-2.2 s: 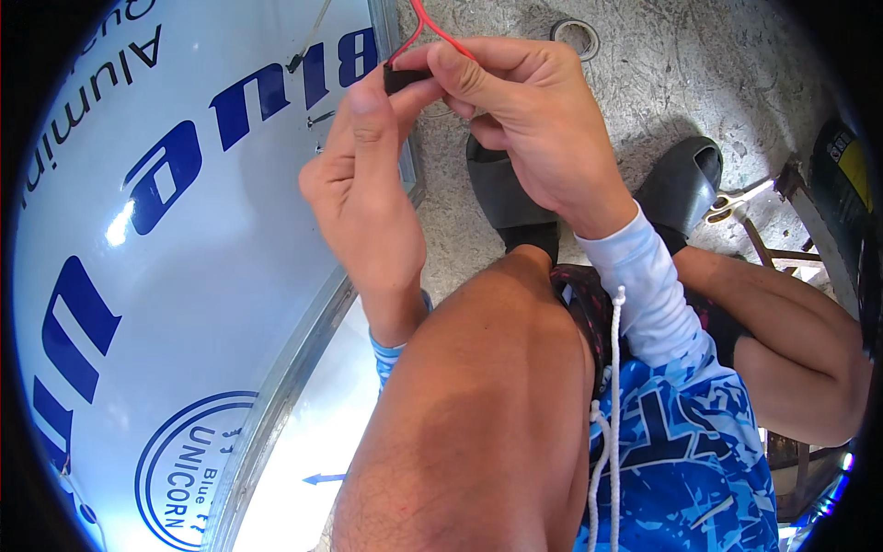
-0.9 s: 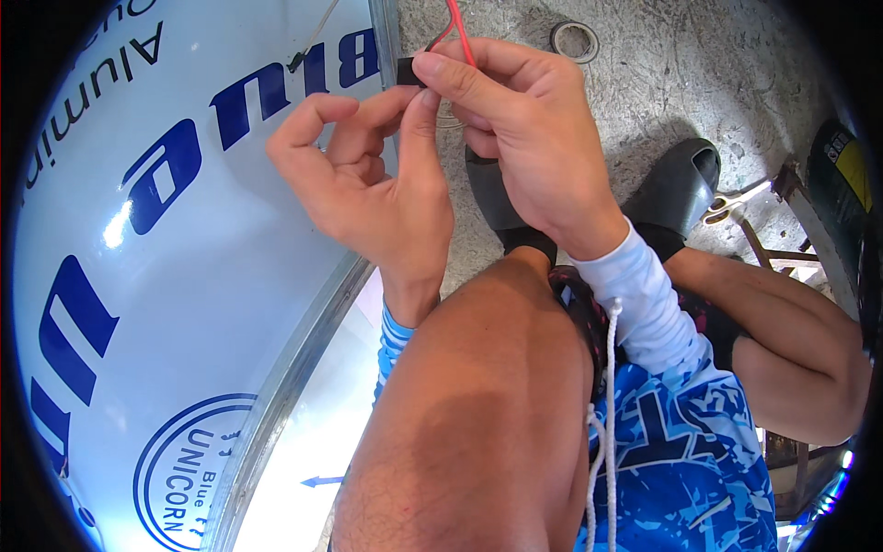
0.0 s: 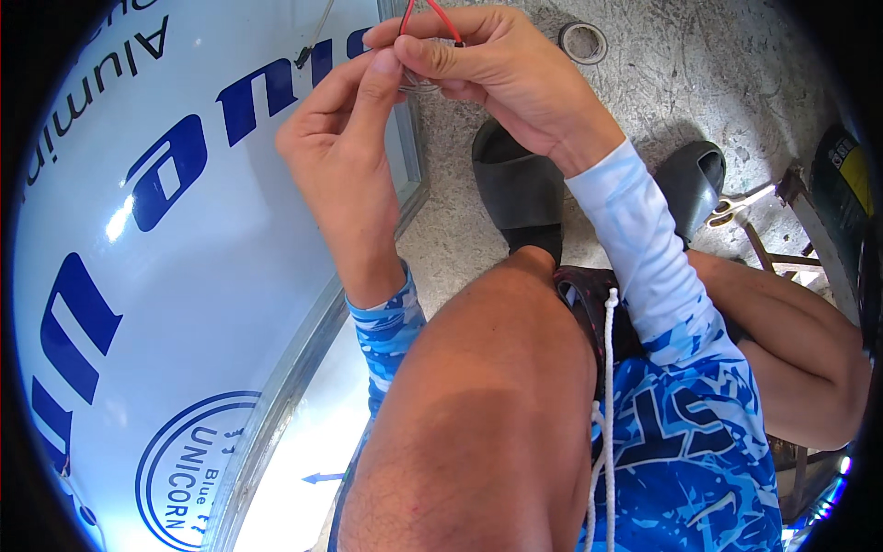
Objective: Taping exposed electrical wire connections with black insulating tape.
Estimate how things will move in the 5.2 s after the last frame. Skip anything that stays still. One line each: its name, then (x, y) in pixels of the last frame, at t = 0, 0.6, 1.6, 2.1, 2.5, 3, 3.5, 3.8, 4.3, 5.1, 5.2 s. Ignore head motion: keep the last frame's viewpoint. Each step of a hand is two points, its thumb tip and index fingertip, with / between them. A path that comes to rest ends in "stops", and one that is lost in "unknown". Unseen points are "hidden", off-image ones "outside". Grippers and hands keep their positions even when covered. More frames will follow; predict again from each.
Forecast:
red electrical wire: (426, 7) (409, 2) (415, 9) (407, 9) (415, 2) (416, 2) (425, 6) (403, 3) outside outside outside
short piece of black tape: (398, 47) (385, 34) (395, 36) (390, 33) (397, 33) (403, 33) (393, 40) (386, 36) (392, 35) (430, 32) (430, 32)
left hand: (380, 60)/(388, 44) (374, 41)/(381, 30) (388, 47)/(387, 25) (387, 38)/(384, 21) (384, 48)/(386, 22) (400, 51)/(397, 28) (395, 54)/(391, 26) (392, 52)/(380, 29) (401, 39)/(388, 29) (382, 39)/(380, 19) (369, 42)/(363, 21)
right hand: (410, 33)/(375, 43) (436, 49)/(411, 31) (422, 75)/(417, 56) (417, 78)/(408, 48) (434, 65)/(424, 31) (435, 80)/(429, 58) (447, 92)/(442, 66) (425, 92)/(428, 67) (426, 60)/(423, 56) (540, 32)/(520, 23) (628, 43)/(606, 23)

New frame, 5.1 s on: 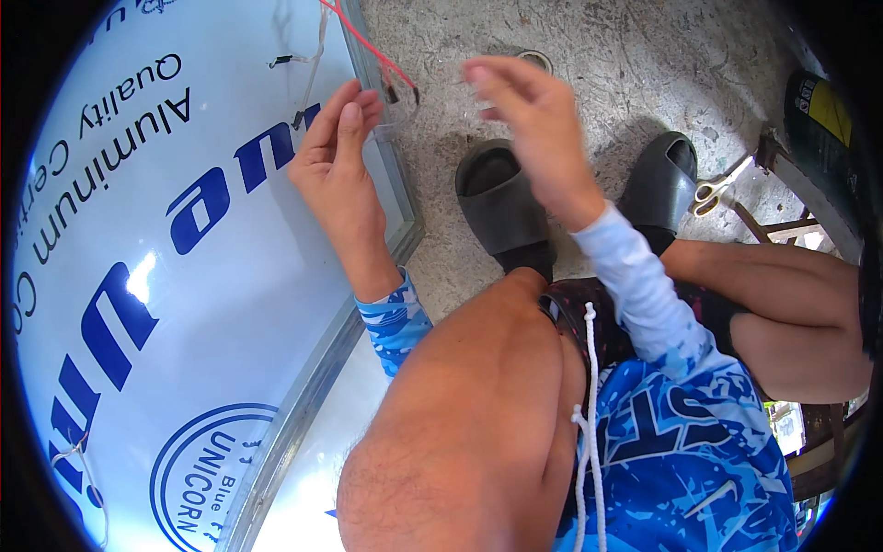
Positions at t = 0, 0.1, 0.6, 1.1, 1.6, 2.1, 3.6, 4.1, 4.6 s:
roll of black electrical tape: (533, 65) (533, 65) (533, 65) (533, 65) (533, 65) (555, 47) outside hidden hidden
left hand: (355, 101)/(352, 84) (345, 105)/(340, 87) (270, 160)/(260, 142) (334, 173)/(315, 157) (529, 103)/(531, 83) (573, 84)/(571, 58) outside unknown
right hand: (474, 70)/(461, 66) (543, 58)/(528, 46) (784, 278)/(782, 259) (733, 188)/(728, 173) (716, 157)/(722, 133) (614, 66)/(609, 17) outside unknown

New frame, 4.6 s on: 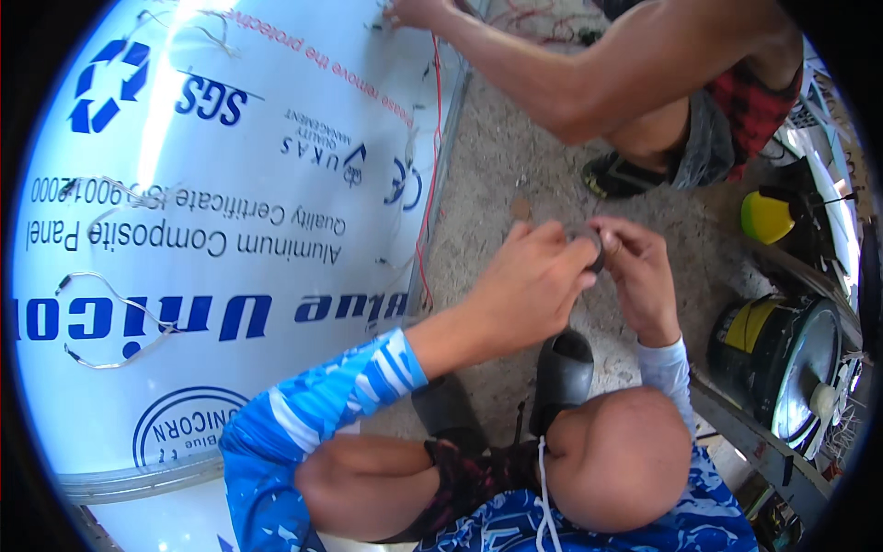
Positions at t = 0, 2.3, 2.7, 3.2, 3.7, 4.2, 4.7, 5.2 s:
roll of black electrical tape: (585, 250) (560, 382) (519, 376) (511, 386) (433, 352) (407, 351) (449, 365) hidden
white-handled scissors: (636, 410) (636, 410) (636, 410) (636, 410) (636, 410) (636, 410) (638, 424) (546, 520)
strip of black tape: hidden (662, 392) (651, 394) (649, 391) (553, 375) (548, 384) (581, 380) (620, 369)
left hand: (584, 278)/(584, 265) (588, 402)/(581, 384) (569, 395)/(546, 384) (554, 398)/(535, 382) (514, 358)/(516, 346) (490, 355)/(483, 343) (518, 369)/(503, 369) (546, 358)/(535, 358)
right hand: (603, 236)/(599, 218) (701, 382)/(715, 378) (680, 348)/(677, 345) (621, 372)/(633, 372) (614, 388)/(630, 385) (607, 429)/(613, 441) (632, 430)/(624, 430) outside/(544, 529)

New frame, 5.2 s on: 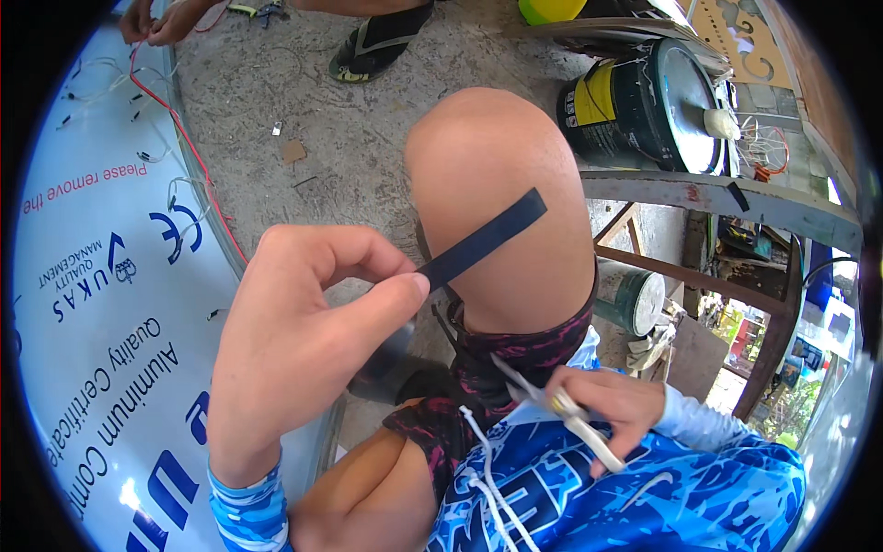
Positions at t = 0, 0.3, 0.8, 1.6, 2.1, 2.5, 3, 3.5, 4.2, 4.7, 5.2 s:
roll of black electrical tape: hidden hidden hidden hidden hidden (464, 196) (412, 250) (357, 252) (340, 242) (341, 246) (325, 258)
white-handled scissors: (563, 406) (514, 368) (495, 335) (670, 145) (543, 88) (575, 80) (601, 88) (722, 202) (502, 334) (509, 329) (512, 347)
strip of black tape: (505, 225) (502, 226) (507, 230) (566, 213) stops
strip of black tape: hidden hidden hidden hidden hidden (514, 178) (523, 202) (520, 172) (512, 178) (519, 181) (537, 181)
left hand: (408, 285)/(399, 292) (408, 286)/(398, 298) (404, 287)/(390, 300) (450, 199)/(434, 213) (485, 193)/(443, 207) (533, 215)/(477, 193) (453, 266)/(375, 288) (395, 254)/(361, 246) (406, 214)/(392, 219) (403, 213)/(389, 219) (391, 229)/(383, 237)
right hand: (595, 479)/(568, 414) (539, 453)/(523, 386) (532, 449)/(510, 362) (570, 266)/(610, 174) (505, 186)/(553, 117) (535, 170)/(572, 110) (561, 179)/(588, 114) (684, 304)/(674, 188) (519, 449)/(518, 350) (509, 441)/(526, 354) (504, 431)/(527, 357)

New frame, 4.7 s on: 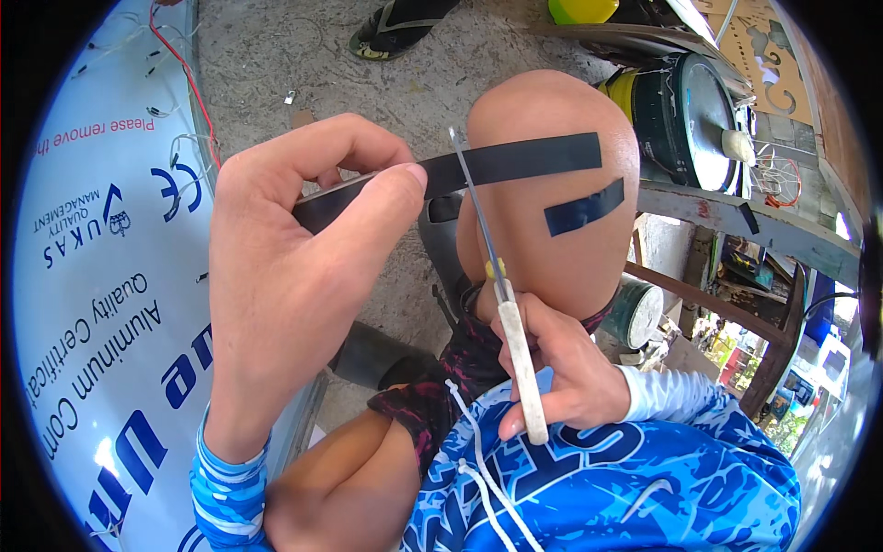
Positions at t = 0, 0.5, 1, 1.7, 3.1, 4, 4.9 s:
roll of black electrical tape: (334, 204) (312, 211) (379, 250) (345, 255) hidden hidden hidden
white-handled scissors: (506, 297) (495, 312) (730, 224) hidden hidden hidden hidden
strip of black tape: (531, 157) (550, 159) (550, 159) (550, 159) (550, 159) (465, 146) (289, 33)
left hand: (403, 175)/(389, 183) (389, 192)/(379, 201) (461, 247)/(443, 242) (375, 256)/(378, 240) (352, 227)/(327, 203) (438, 138)/(425, 139) (271, 47)/(261, 0)
right hand: (490, 439)/(518, 349) (487, 427)/(519, 353) (691, 264)/(668, 244) (536, 155)/(559, 120) (606, 232)/(633, 183) (481, 152)/(473, 123) (296, 23)/(288, 46)

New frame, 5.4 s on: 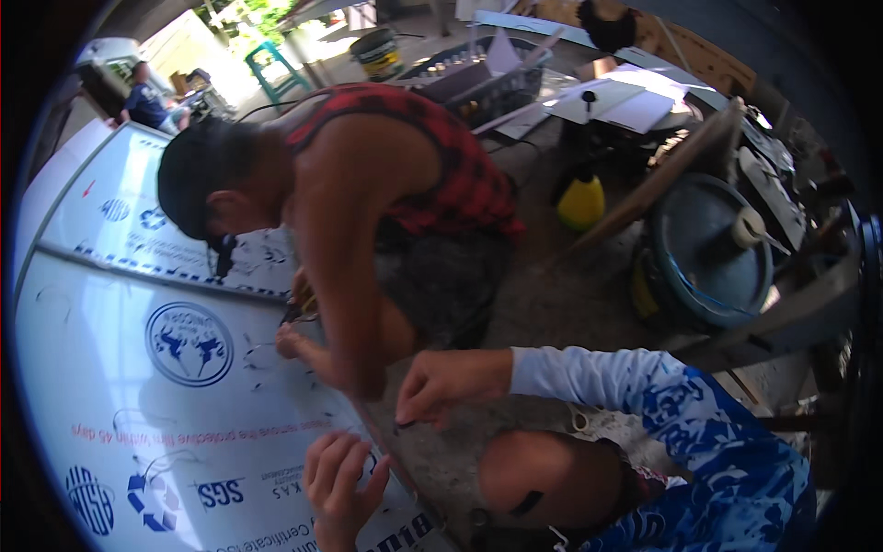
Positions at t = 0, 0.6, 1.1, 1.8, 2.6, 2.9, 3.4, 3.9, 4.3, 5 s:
red electrical wire: (378, 414) (378, 414) (378, 414) (378, 414) (378, 414) (395, 424) (392, 436) stops
strip of black tape: (404, 424) (344, 488) (299, 527) (331, 498) (351, 471) (368, 453) stops
left hand: (382, 459)/(372, 448) (344, 486)/(324, 452) (284, 531)/(281, 516) (320, 505)/(316, 497) (352, 479)/(350, 478) (367, 460)/(365, 460) (364, 467)/(360, 467) (361, 473)/(358, 473) (360, 471)/(358, 464) (359, 463)/(361, 456)
right hand: (402, 420)/(407, 428) (352, 478)/(351, 471) (300, 526)/(308, 520) (333, 493)/(344, 494) (390, 435)/(394, 437) (382, 425)/(379, 429) (377, 438)/(371, 442) (373, 449)/(364, 448) (370, 443)/(364, 440) (374, 443)/(369, 441)

